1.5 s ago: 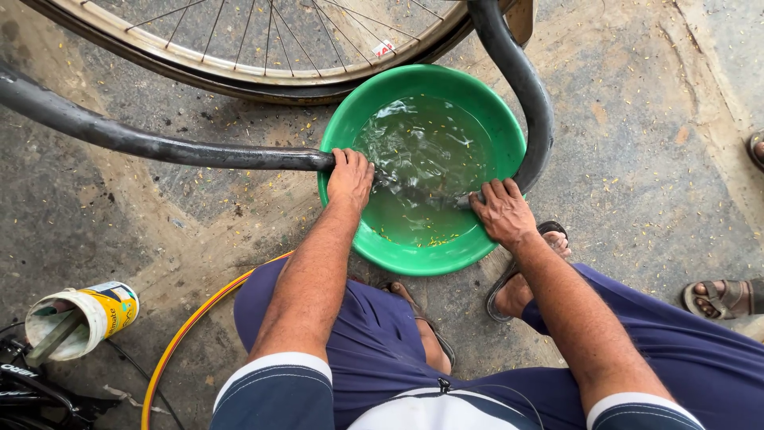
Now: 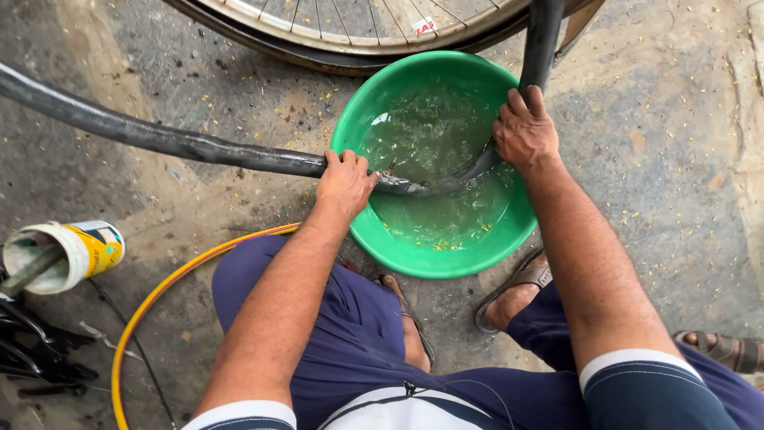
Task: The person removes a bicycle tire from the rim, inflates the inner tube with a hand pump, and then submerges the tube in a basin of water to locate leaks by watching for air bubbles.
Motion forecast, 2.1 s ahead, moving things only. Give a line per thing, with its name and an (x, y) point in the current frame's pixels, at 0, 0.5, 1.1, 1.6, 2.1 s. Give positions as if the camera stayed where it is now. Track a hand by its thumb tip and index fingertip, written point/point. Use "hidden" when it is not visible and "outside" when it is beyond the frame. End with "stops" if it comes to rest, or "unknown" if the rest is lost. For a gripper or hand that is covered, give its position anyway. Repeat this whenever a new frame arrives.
right hand: (500, 134)/(506, 127) (497, 130)/(504, 117) (496, 127)/(504, 113) (497, 129)/(503, 112) (484, 135)/(491, 118)

